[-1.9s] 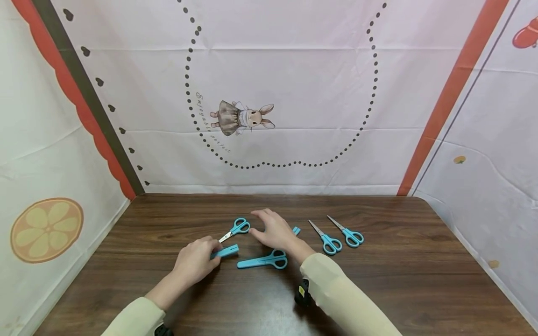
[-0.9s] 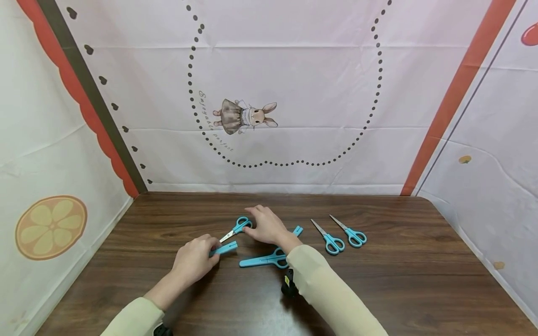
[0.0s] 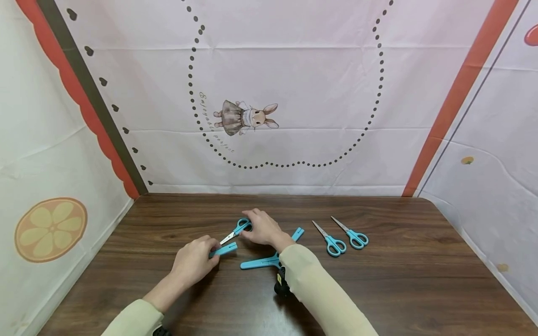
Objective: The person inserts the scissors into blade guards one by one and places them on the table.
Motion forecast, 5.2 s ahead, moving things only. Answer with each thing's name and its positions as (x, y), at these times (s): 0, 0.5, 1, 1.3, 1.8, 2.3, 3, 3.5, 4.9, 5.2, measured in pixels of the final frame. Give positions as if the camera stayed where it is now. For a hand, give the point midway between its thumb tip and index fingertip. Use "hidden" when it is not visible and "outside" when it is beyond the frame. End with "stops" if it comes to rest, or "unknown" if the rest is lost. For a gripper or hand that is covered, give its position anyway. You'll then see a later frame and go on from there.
blue-handled scissors: (236, 231) (236, 231) (236, 231) (236, 231) (236, 232) (237, 232) (241, 231) (246, 234) (264, 234) (269, 235)
blue blade guard: (224, 250) (224, 247) (222, 248) (223, 248) (222, 249) (223, 249) (223, 250) (228, 251) (234, 250) (235, 249)
left hand: (215, 256) (214, 253) (213, 254) (213, 254) (213, 255) (213, 254) (214, 256) (219, 257) (225, 254) (226, 253)
right hand: (238, 223) (237, 224) (238, 225) (236, 225) (238, 227) (240, 225) (246, 225) (251, 229) (269, 231) (275, 231)

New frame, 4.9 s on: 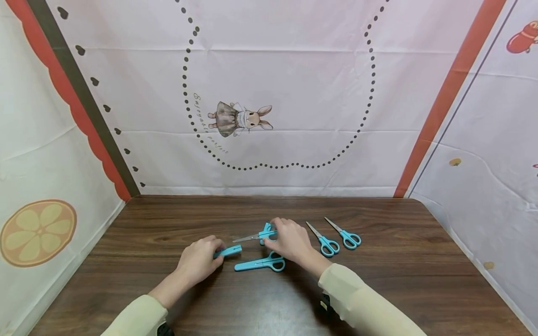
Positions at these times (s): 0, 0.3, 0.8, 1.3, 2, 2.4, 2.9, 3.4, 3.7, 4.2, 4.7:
blue-handled scissors: (259, 235) (264, 236) (271, 236) (282, 237) (287, 238) (287, 238) (285, 241) (285, 242) stops
blue blade guard: (228, 251) (229, 250) (231, 246) (234, 244) (238, 243) (241, 244) (245, 245) (248, 245) (249, 246) (251, 246) (255, 246)
left hand: (219, 256) (220, 255) (222, 250) (225, 248) (230, 247) (233, 248) (236, 248) (239, 249) (242, 249) (244, 249) (247, 249)
right hand: (264, 232) (269, 232) (277, 232) (287, 234) (292, 236) (292, 236) (290, 238) (289, 239) stops

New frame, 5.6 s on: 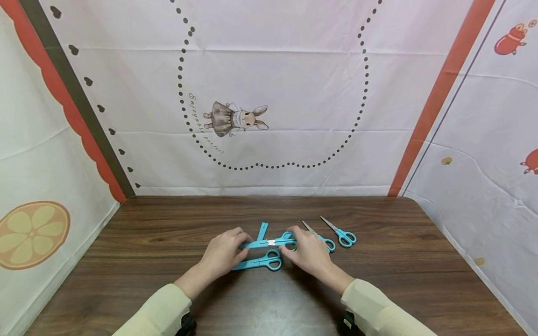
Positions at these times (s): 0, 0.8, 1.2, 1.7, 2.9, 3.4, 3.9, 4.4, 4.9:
blue-handled scissors: (277, 242) (277, 242) (279, 243) (280, 243) (279, 241) (280, 240) (278, 239) (274, 240) (264, 244)
blue blade guard: (254, 245) (256, 245) (257, 245) (259, 245) (262, 243) (263, 242) (265, 241) (261, 241) (251, 244)
left hand: (246, 248) (248, 248) (250, 248) (252, 248) (255, 246) (256, 244) (256, 242) (252, 243) (243, 247)
right hand: (280, 240) (281, 240) (283, 240) (284, 240) (284, 239) (284, 239) (281, 238) (276, 239) (267, 243)

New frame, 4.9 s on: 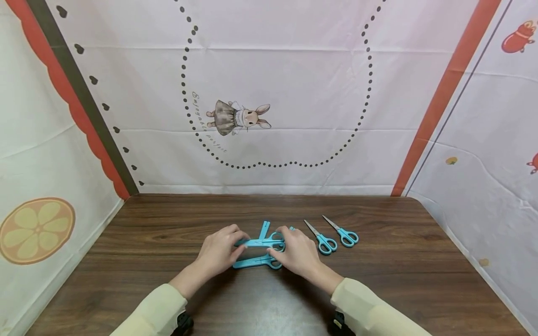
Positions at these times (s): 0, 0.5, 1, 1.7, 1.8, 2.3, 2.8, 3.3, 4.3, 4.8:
blue-handled scissors: (266, 243) (258, 242) (251, 241) (242, 236) (241, 236) (237, 236) (231, 237) (229, 239) (229, 239) (233, 238)
blue blade guard: (252, 243) (243, 243) (236, 243) (228, 239) (227, 240) (224, 242) (218, 243) stops
left hand: (244, 245) (236, 246) (229, 246) (221, 245) (220, 245) (217, 248) (212, 247) stops
right hand: (268, 241) (260, 241) (254, 241) (246, 235) (245, 234) (241, 234) (236, 233) stops

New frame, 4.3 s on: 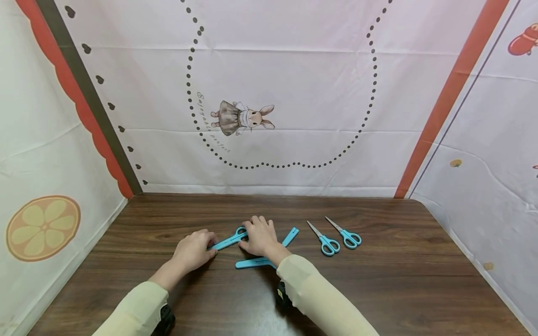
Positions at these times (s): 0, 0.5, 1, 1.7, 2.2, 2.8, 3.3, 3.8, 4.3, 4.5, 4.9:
left hand: (212, 251) (212, 249) (214, 243) (230, 244) (241, 240) (250, 235) (259, 233) (263, 233) stops
right hand: (237, 234) (240, 232) (244, 233) (253, 235) (263, 232) (285, 229) (300, 228) (311, 230) (320, 238) (322, 240) (322, 244)

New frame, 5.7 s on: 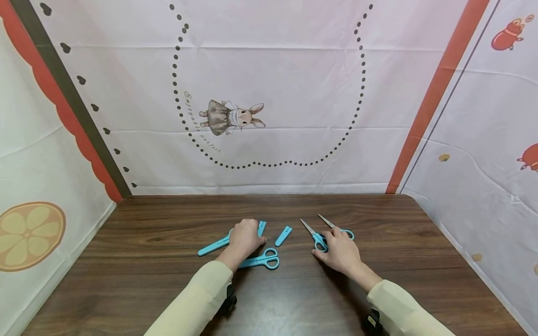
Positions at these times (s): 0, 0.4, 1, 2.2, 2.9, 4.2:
blue-handled scissors: (316, 237) (315, 236) (314, 238) (310, 232) (307, 231) (299, 235)
left hand: (259, 239) (258, 241) (256, 241) (255, 237) (251, 238) (245, 239)
right hand: (315, 244) (315, 244) (312, 246) (311, 238) (307, 237) (302, 241)

